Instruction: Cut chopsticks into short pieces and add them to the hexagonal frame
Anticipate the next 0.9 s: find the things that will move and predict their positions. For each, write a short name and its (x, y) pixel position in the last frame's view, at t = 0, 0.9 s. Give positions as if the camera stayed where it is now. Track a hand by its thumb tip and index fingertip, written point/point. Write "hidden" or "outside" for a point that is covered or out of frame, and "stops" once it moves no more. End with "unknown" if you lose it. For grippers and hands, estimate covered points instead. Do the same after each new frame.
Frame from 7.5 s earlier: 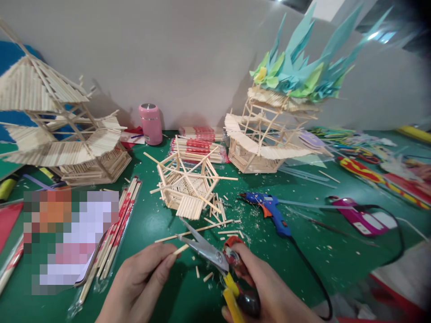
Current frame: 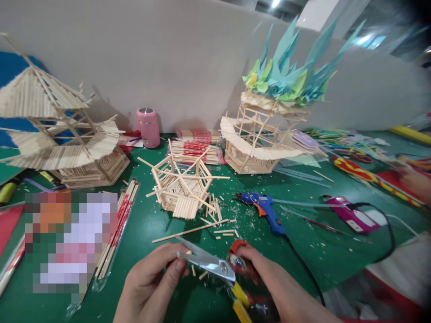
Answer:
red and yellow handled scissors: (228, 271) (235, 263)
short chopstick piece: (187, 254) (178, 251)
left hand: (184, 260)/(194, 263) (177, 252)/(182, 258)
right hand: outside/(232, 252) (262, 294)/(243, 259)

